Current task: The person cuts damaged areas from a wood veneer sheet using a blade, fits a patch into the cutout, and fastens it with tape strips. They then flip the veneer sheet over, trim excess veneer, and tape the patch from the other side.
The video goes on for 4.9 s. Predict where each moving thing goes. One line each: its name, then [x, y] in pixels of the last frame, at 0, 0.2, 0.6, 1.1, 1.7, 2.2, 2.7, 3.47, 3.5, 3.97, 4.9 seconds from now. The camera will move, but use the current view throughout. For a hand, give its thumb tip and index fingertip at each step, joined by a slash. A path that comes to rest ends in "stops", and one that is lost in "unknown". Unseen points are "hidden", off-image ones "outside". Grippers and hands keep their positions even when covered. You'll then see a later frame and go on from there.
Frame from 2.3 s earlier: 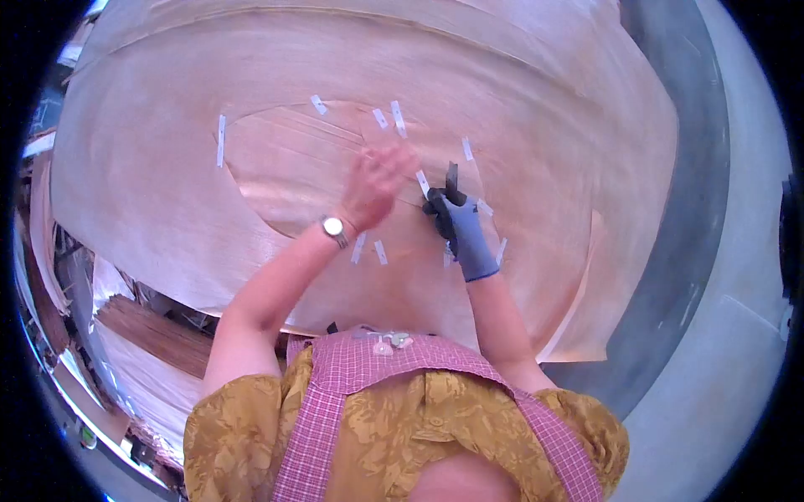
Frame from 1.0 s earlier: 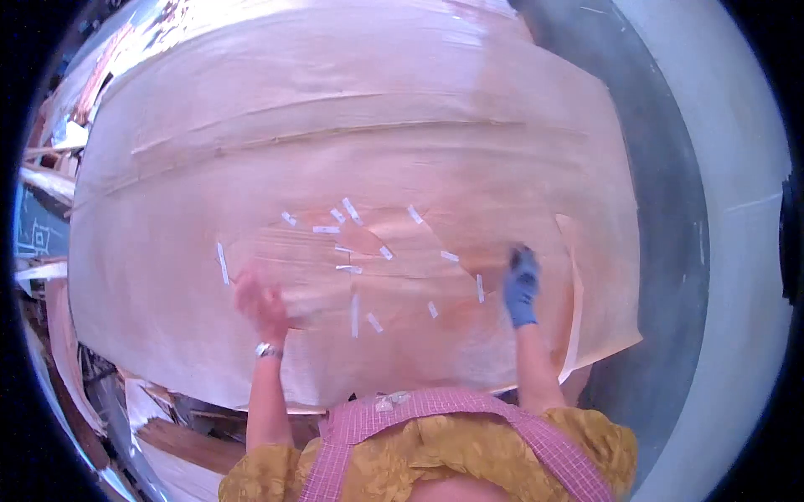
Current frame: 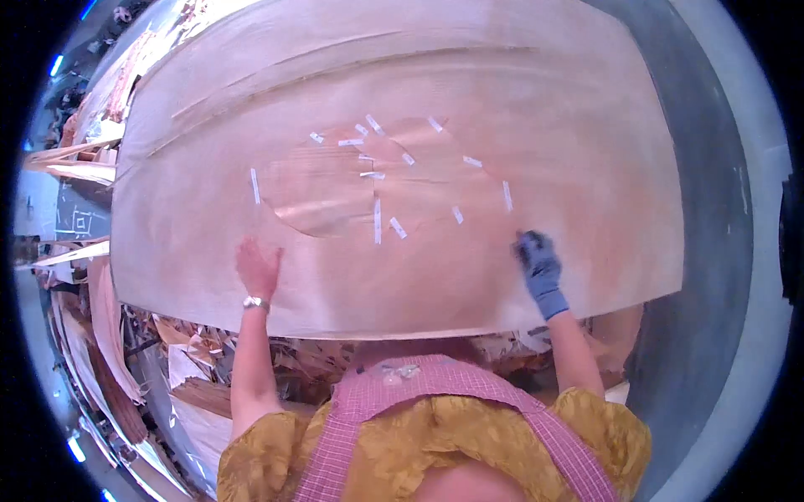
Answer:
large wood veneer sheet: [377, 113] [368, 114] [352, 124] [387, 103] [359, 40] [378, 22] [388, 32] [403, 46] [402, 47] [390, 43] [359, 140]
utility knife: [523, 245] [455, 328] [460, 319] [479, 255] [383, 251] [390, 125] [396, 114] [438, 151] [431, 148] [443, 166] [522, 298]
small veneer scrap: hidden hidden hidden hidden [397, 134] [397, 134] [393, 139] [418, 206] [418, 206] [426, 236] [333, 369]
narrow veneer scrap: hidden hidden hidden hidden hidden [393, 220] [393, 220] [393, 220] [393, 220] [386, 236] [338, 392]
left hand: [277, 251]/[252, 235] [337, 332]/[322, 285] [345, 340]/[340, 303] [276, 259]/[283, 257] [197, 148]/[210, 136] [176, 100]/[193, 77] [185, 96]/[190, 95] [181, 93]/[186, 87] [181, 93]/[186, 87] [179, 92]/[185, 92] [224, 237]/[235, 222]
right hand: [516, 258]/[518, 239] [454, 333]/[446, 305] [456, 324]/[454, 317] [482, 272]/[492, 256] [387, 255]/[387, 230] [383, 129]/[377, 118] [390, 120]/[388, 107] [426, 142]/[425, 122] [426, 142]/[425, 122] [432, 170]/[439, 155] [528, 297]/[534, 278]

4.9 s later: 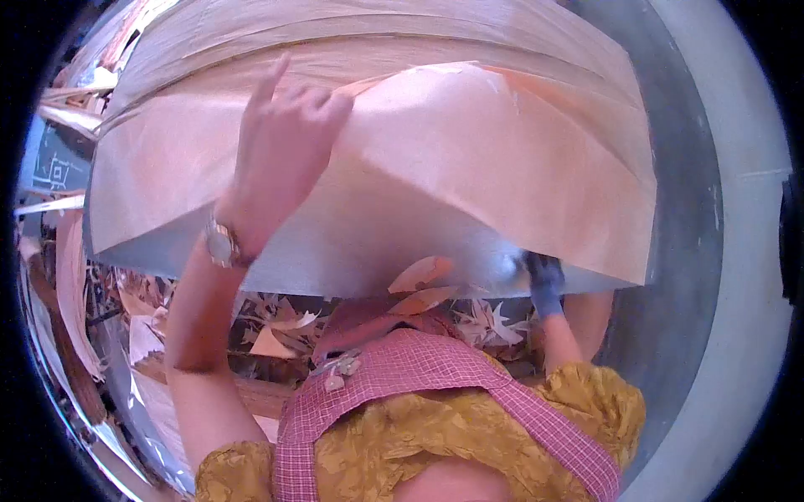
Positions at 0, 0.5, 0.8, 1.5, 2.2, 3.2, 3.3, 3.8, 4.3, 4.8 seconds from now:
large wood veneer sheet: [402, 94] [459, 114] [445, 101] [395, 63] [299, 63] [322, 7] outside outside outside outside
utility knife: [524, 264] [436, 283] [482, 295] [548, 177] [544, 155] [540, 127] [540, 106] [514, 76] [521, 61] [412, 9]
wood veneer patch sheet: hidden hidden outside outside outside outside outside outside outside [296, 1]
small veneer scrap: [421, 272] [445, 284] hidden hidden hidden hidden hidden hidden hidden hidden
left hand: [322, 115]/[344, 101] [350, 230]/[364, 214] [350, 278]/[350, 245] [223, 218]/[194, 212] [235, 151]/[217, 134] [237, 159]/[219, 145] [240, 130]/[224, 115] [254, 91]/[240, 74] [247, 91]/[234, 78] [242, 66]/[234, 46]
right hand: [530, 262]/[536, 245] [444, 300]/[439, 277] [489, 299]/[478, 278] [547, 174]/[557, 164] [542, 150]/[550, 140] [540, 125]/[546, 115] [537, 102]/[542, 95] [510, 73]/[517, 65] [516, 56]/[518, 50] [408, 15]/[407, 7]

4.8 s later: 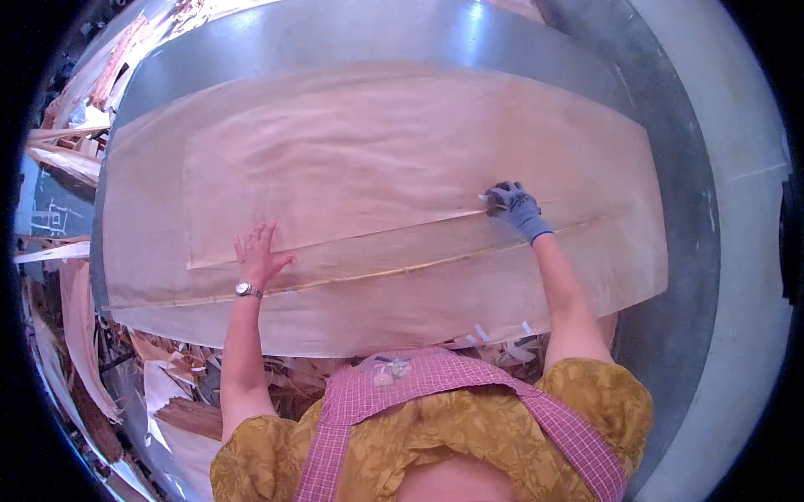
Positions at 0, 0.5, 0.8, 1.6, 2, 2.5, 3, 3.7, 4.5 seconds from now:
utility knife: [496, 198] [531, 193] [559, 111] [570, 89] [552, 115] [538, 120] [510, 191] [469, 215] [171, 190]
wood veneer patch sheet: [352, 163] [371, 145] [382, 99] [330, 54] [336, 89] [341, 83] [324, 139] [294, 154] [212, 164]
left hand: [290, 259]/[271, 222] [268, 217]/[264, 216] [244, 80]/[237, 86] [152, 130]/[163, 117] [181, 170]/[191, 161] [171, 136]/[180, 119] [191, 229]/[199, 215] [197, 237]/[202, 229] [147, 201]/[140, 192]
right hand: [490, 209]/[490, 193] [527, 200]/[528, 191] [559, 115]/[559, 111] [573, 90]/[567, 78] [550, 114]/[547, 109] [534, 121]/[535, 119] [515, 192]/[513, 183] [464, 225]/[464, 205] [179, 195]/[175, 189]

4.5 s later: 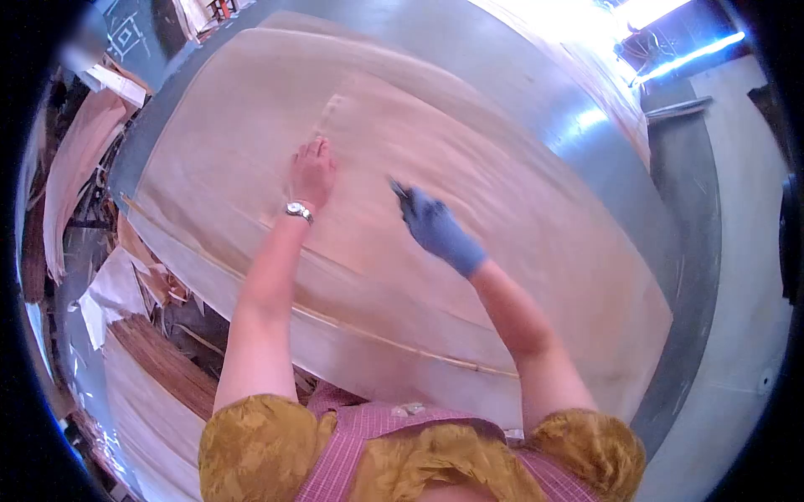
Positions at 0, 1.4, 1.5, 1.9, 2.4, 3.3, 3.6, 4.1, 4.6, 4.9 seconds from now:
utility knife: [402, 197] [514, 328] [534, 336] [580, 342] [619, 299] [352, 117] [511, 182] [569, 248] [593, 323] [578, 372]
wood veneer patch sheet: [446, 201] [448, 253] stops
left hand: [329, 160]/[327, 141] [383, 231]/[375, 192] [415, 237]/[412, 199] [523, 300]/[534, 263] [548, 308]/[555, 272] [342, 140]/[336, 82] [340, 138]/[345, 98] [485, 221]/[485, 181] [550, 295]/[567, 263] [553, 303]/[567, 274]
right hand: [412, 213]/[408, 201] [517, 331]/[510, 324] [537, 343]/[530, 337] [581, 347]/[577, 342] [617, 302]/[618, 296] [341, 128]/[339, 122] [506, 182]/[507, 179] [568, 252]/[567, 248] [591, 330]/[591, 326] [577, 378]/[580, 373]

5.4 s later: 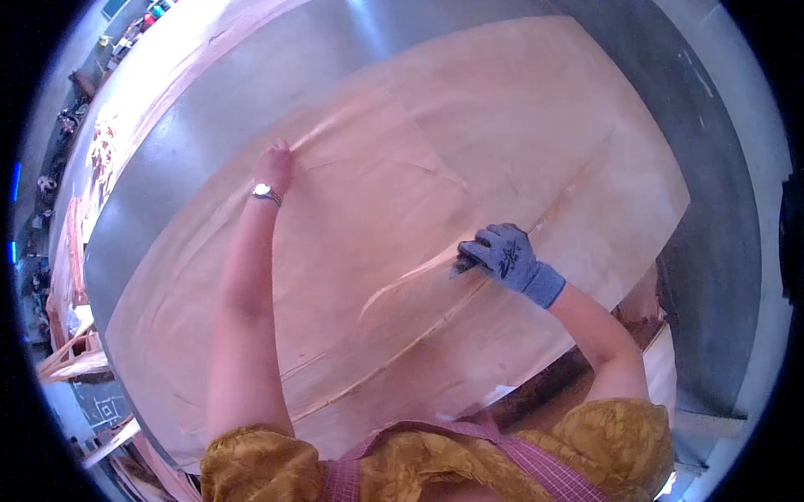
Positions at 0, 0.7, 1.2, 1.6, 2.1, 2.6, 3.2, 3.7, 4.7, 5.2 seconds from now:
utility knife: [464, 264] [454, 165] [257, 269] [251, 278] [231, 312] [180, 426] hidden hidden [167, 472] [173, 403]
long veneer offcut: [295, 142] [197, 139] [137, 310] outside outside [212, 470] [212, 470] [212, 470] hidden hidden
white tape strip: hidden hidden hidden hidden hidden hidden hidden hidden [158, 458] [171, 399]
left hand: [286, 159]/[281, 149] [197, 157]/[185, 159] [148, 330]/[146, 326] outside [254, 498]/[251, 493] unknown
right hand: [471, 261]/[464, 247] [438, 167]/[438, 162] [260, 273]/[251, 259] [259, 280]/[248, 267] [231, 323]/[231, 305] [173, 424]/[182, 422] unknown

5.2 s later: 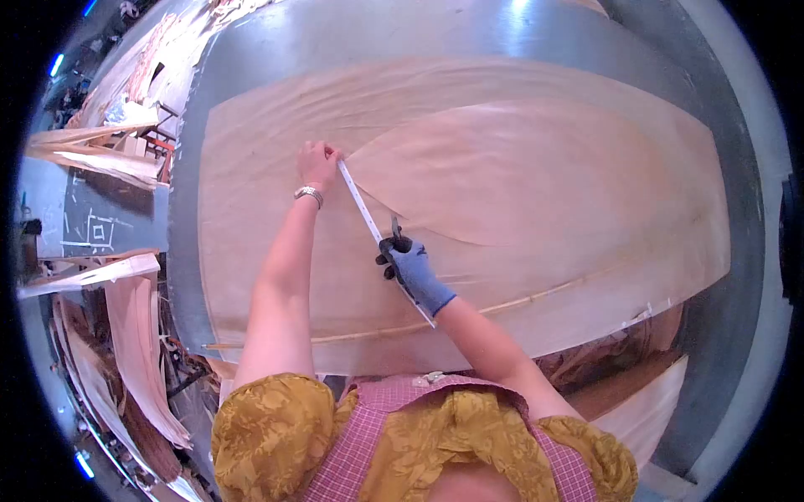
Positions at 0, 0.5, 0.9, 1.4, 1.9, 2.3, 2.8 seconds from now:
utility knife: [397, 235] [402, 221] [523, 105] [539, 128] [540, 134] [561, 125] [626, 249]
white tape strip: [374, 231] [388, 213] [516, 152] [526, 141] [527, 139] [550, 136] [609, 245]
left hand: [336, 152]/[328, 153] [348, 200]/[348, 179] [423, 162]/[426, 148] [491, 123]/[500, 105] [497, 115]/[507, 100] [499, 117]/[506, 105] [530, 148]/[539, 133]
right hand: [383, 244]/[381, 245] [400, 226]/[405, 224] [501, 103]/[498, 110] [524, 123]/[521, 128] [528, 127]/[524, 133] [553, 132]/[553, 138] [617, 247]/[612, 250]

